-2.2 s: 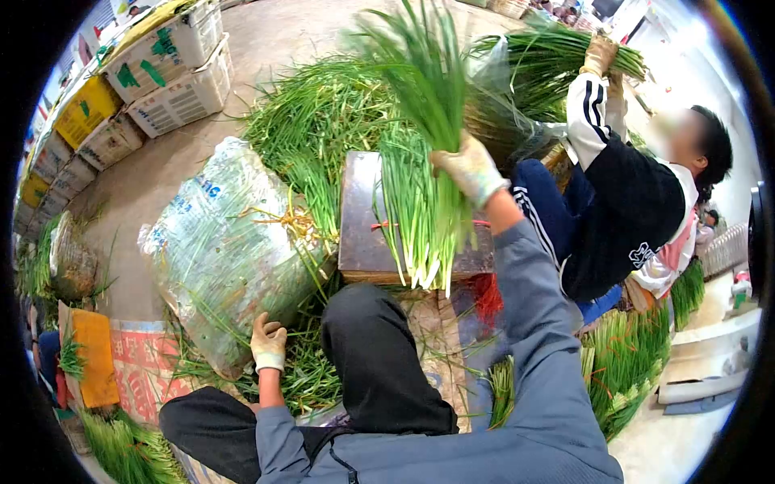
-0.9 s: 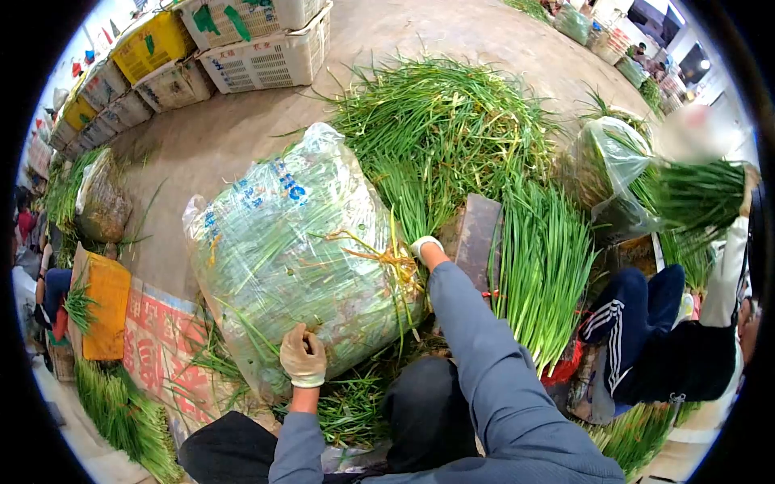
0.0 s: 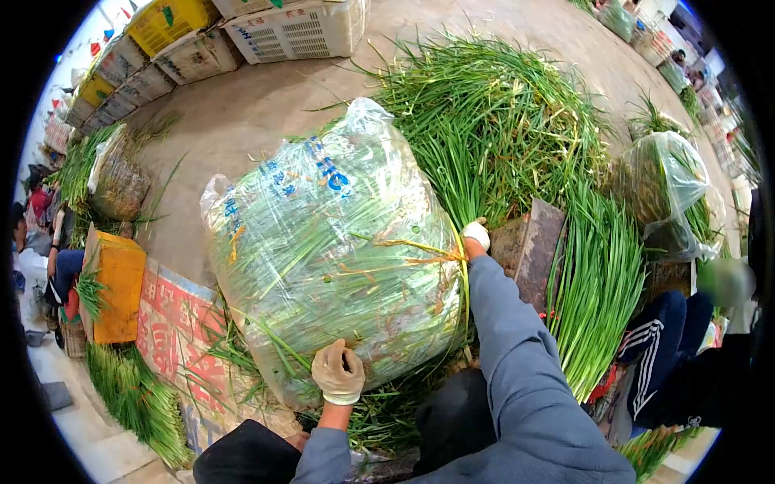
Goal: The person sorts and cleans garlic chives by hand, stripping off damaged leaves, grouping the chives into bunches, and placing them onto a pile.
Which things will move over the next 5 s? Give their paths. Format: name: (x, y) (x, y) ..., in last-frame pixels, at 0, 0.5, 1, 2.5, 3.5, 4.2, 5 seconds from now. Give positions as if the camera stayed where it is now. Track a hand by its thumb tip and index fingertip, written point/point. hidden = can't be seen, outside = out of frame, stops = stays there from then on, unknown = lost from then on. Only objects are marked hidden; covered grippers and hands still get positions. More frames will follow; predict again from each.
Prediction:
large bunch of untrimmed garlic chives: (463, 200) (504, 136) (307, 259) (325, 306) (324, 268) stops
left hand: (342, 350)/(340, 338) (344, 353)/(339, 345) (289, 382)/(285, 368) (339, 404)/(347, 402) (333, 400)/(339, 390) (287, 397)/(293, 382) (308, 411)/(314, 396)
right hand: (457, 230)/(486, 218) (504, 153)/(525, 128) (297, 323)/(332, 249) outside/(375, 477) (363, 430)/(362, 415) (407, 474)/(407, 466) (344, 451)/(344, 430)

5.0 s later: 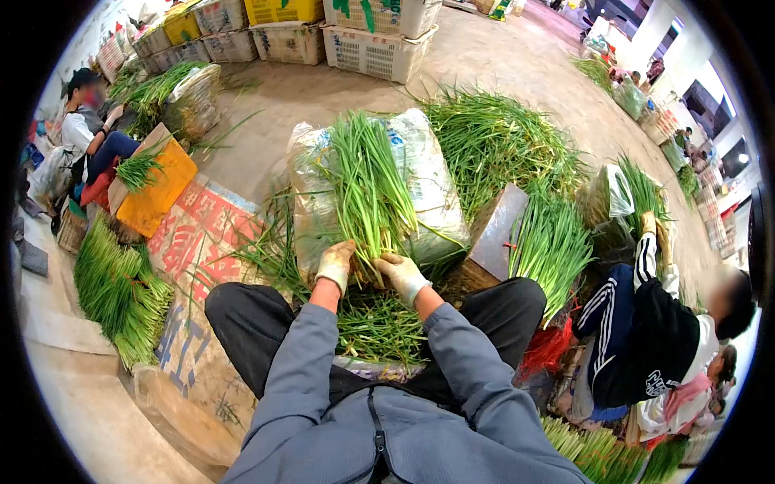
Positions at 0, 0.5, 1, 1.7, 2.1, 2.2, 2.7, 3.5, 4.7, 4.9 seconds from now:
small handful of garlic chives: hidden hidden hidden (253, 216) (321, 205) (331, 199) (338, 192) (294, 206) (316, 196) (281, 201)
left hand: (351, 242)/(354, 240) (336, 253)/(337, 257) (336, 280)/(335, 276) (284, 212)/(291, 214) (342, 213)/(347, 212) (359, 213)/(362, 215) (364, 213)/(368, 216) (310, 214)/(314, 218) (332, 212)/(318, 213) (310, 219)/(295, 221)
right hand: (374, 262)/(373, 258) (387, 253)/(386, 252) (397, 256)/(400, 252) (401, 242)/(406, 237) (415, 216)/(415, 216) (412, 221)/(412, 221) (387, 236)/(386, 231) (360, 225)/(367, 204) (352, 284)/(376, 276) (343, 273)/(357, 288)

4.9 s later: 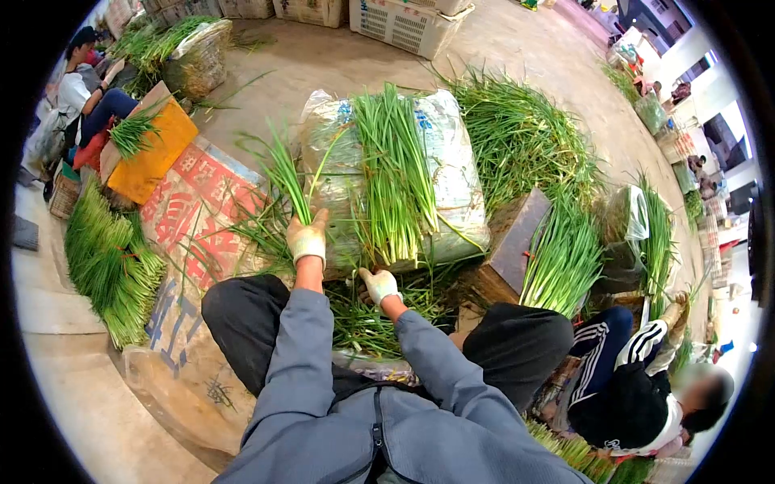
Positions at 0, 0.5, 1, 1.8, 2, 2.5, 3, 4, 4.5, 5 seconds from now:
small handful of garlic chives: (294, 188) (278, 152) (347, 184) (349, 196) (346, 199) (336, 206) (333, 208) (338, 205) (322, 199) (329, 193)
left hand: (326, 212)/(309, 212) (318, 202)/(310, 198) (363, 227)/(359, 232) (366, 233)/(362, 236) (358, 235)/(355, 238) (352, 224)/(353, 236) (348, 221)/(355, 225) (357, 230)/(366, 229) (346, 219)/(344, 227) (348, 229)/(344, 229)
right hand: (357, 271)/(369, 286) (364, 265)/(381, 263) (379, 246)/(392, 239) (378, 246)/(387, 244) (378, 236)/(379, 235) (365, 231)/(364, 240) (400, 241)/(387, 241) (366, 240)/(367, 234) (386, 321)/(382, 305) (358, 320)/(365, 319)

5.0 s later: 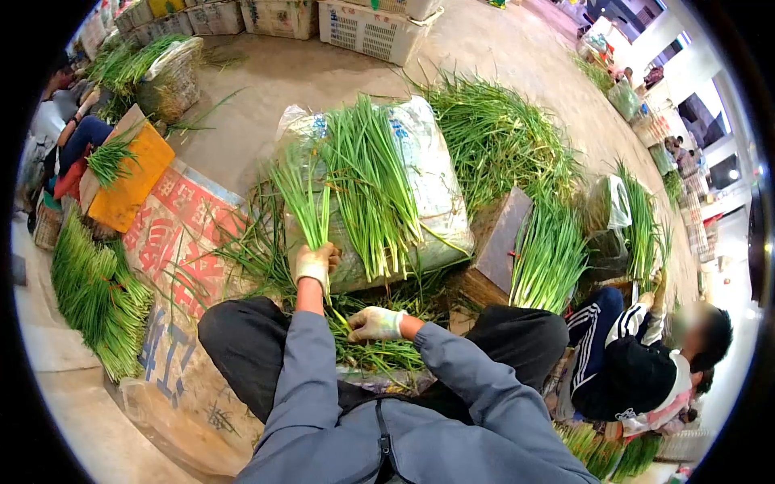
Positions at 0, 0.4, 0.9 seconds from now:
small handful of garlic chives: (311, 212) (326, 216) (337, 218)
left hand: (333, 247)/(329, 246) (349, 251)/(341, 249) (358, 249)/(350, 254)
right hand: (352, 336)/(359, 334) (369, 266)/(378, 264) (365, 272)/(368, 275)

